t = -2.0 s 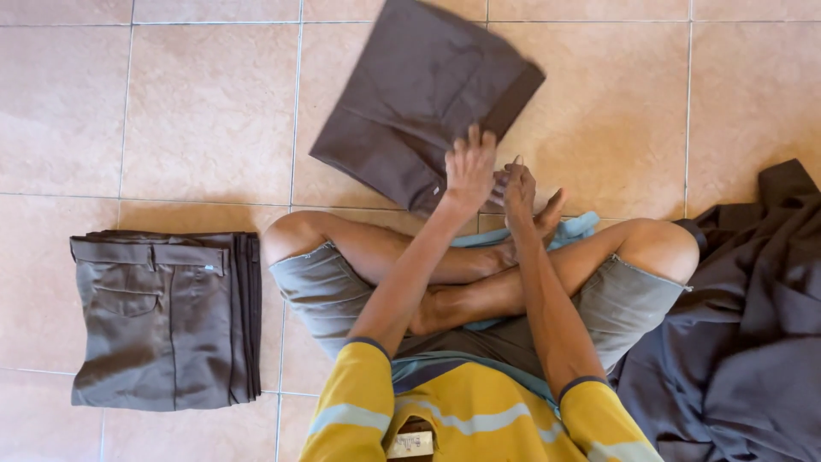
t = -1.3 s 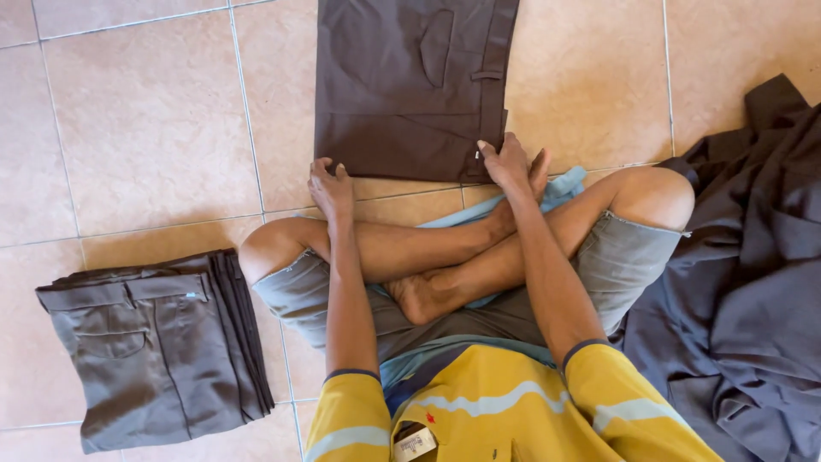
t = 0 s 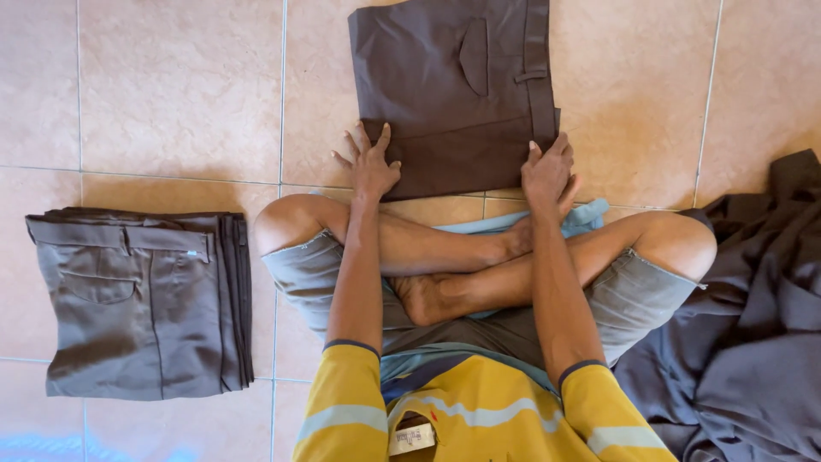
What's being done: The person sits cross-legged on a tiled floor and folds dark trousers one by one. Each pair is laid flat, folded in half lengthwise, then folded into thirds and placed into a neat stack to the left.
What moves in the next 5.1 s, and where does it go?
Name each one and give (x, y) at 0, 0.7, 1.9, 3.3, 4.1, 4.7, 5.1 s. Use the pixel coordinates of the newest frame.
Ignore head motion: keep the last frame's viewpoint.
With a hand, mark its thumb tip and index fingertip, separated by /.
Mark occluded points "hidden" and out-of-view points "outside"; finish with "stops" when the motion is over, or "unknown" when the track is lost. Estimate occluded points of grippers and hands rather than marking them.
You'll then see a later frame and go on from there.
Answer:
dark brown trousers: (455, 92) (460, 94) (453, 93) (173, 284) (173, 256) stops
left hand: (400, 164)/(386, 126) (417, 150)/(391, 112) (352, 140)/(337, 135) (152, 392)/(161, 401) (160, 287)/(101, 322) (563, 105)/(503, 30) outside
right hand: (538, 140)/(561, 135) (508, 138)/(535, 114) (518, 84)/(522, 83) (178, 257)/(147, 233) (219, 144)/(219, 90) (705, 142)/(802, 119) outside

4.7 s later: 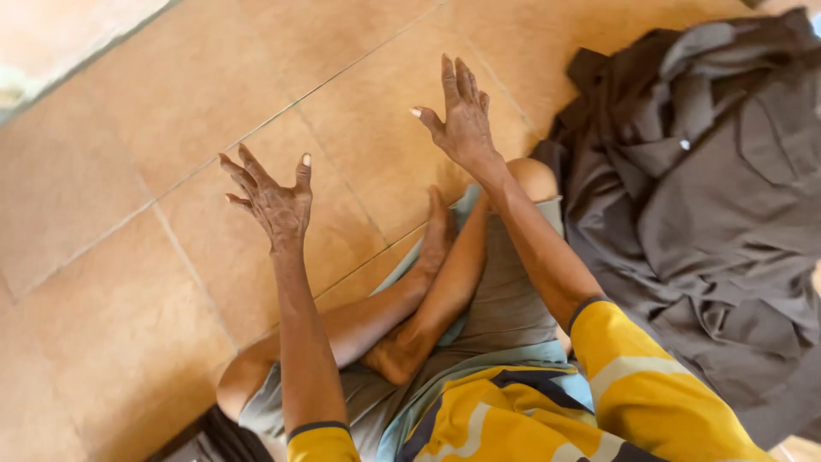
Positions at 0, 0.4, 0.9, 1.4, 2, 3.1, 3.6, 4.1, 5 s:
dark brown trousers with red tag: (744, 160) (744, 160) (744, 160) (744, 160) (725, 161) (478, 54) (301, 156) (293, 180) (335, 215)
left hand: (308, 158)/(240, 149) (544, 93)/(507, 28) (682, 207)/(690, 129) (704, 218)/(673, 162) (619, 193)/(630, 177) (379, 100)/(388, 95) (234, 249)/(221, 248) (307, 250)/(257, 264) (303, 259)/(289, 237)
right hand: (417, 110)/(446, 60) (610, 144)/(692, 95) (631, 257)/(738, 232) (644, 272)/(657, 266) (592, 247)/(620, 248) (455, 85)/(453, 63) (297, 209)/(261, 188) (352, 178)/(361, 120) (340, 310)/(338, 293)

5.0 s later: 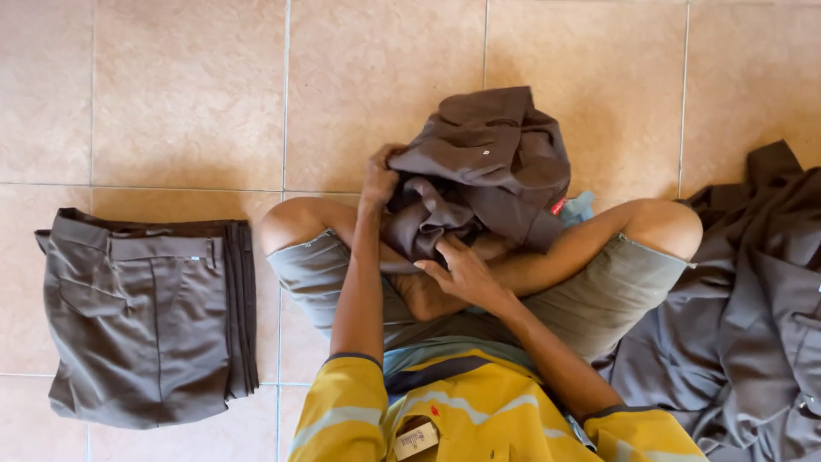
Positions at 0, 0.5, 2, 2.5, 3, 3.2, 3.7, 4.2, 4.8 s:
dark brown trousers with red tag: (481, 173) (493, 162) (446, 161) (448, 153) (507, 176) (498, 178) (449, 140) (396, 121) (436, 109)
left hand: (401, 177)/(403, 148) (493, 226)/(485, 176) (311, 180)/(317, 180) (326, 154)/(329, 150) (506, 160)/(510, 144) (498, 150)/(502, 138) (387, 90)/(383, 83) (235, 142)/(241, 149) (244, 145)/(241, 152)
right hand: (425, 262)/(430, 243) (459, 255)/(472, 257) (506, 217)/(532, 188) (519, 223)/(532, 216) (513, 187)/(521, 176) (501, 179)/(507, 167) (422, 213)/(446, 159) (511, 168)/(516, 174) (515, 162)/(520, 142)

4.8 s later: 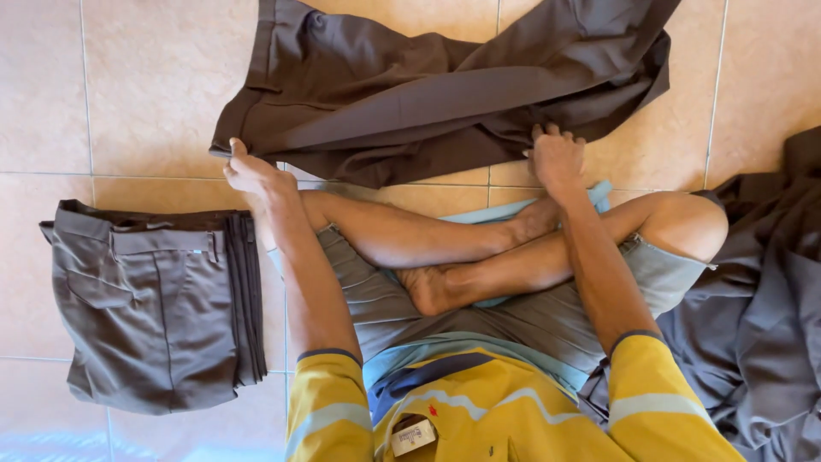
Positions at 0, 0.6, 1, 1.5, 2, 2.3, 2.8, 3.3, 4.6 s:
dark brown trousers with red tag: (443, 96) (444, 100) (434, 101) (431, 104) (430, 107) (434, 109) (429, 121) (442, 104) (365, 57)
left hand: (240, 135)/(238, 142) (241, 133)/(245, 144) (240, 135)/(248, 152) (240, 141)/(245, 152) (237, 142)/(238, 157) (241, 147)/(246, 155) (242, 150)/(244, 155) (255, 121)/(210, 140) outside
right hand: (527, 148)/(534, 127) (539, 98)/(550, 54) (591, 61)/(588, 26) (504, 169)/(505, 161) (520, 166)/(531, 157) (508, 132)/(503, 120) (505, 185)/(510, 169) (513, 145)/(516, 143) (590, 69)/(591, 55)

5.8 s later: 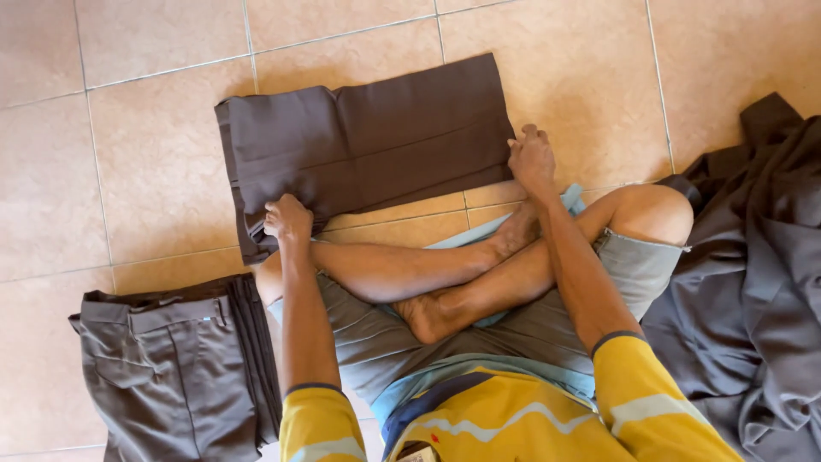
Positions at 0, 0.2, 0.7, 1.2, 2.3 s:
dark brown trousers with red tag: (366, 148) (363, 144) (367, 141) (368, 148) (383, 145)
left hand: (297, 213)/(293, 207) (336, 207)/(332, 197) (362, 203)/(365, 198) (361, 224)/(357, 208) (361, 211)/(356, 207)
right hand: (511, 141)/(522, 132) (511, 142)/(519, 141) (513, 141)/(519, 138) (509, 151)/(515, 150) (515, 137)/(520, 136)

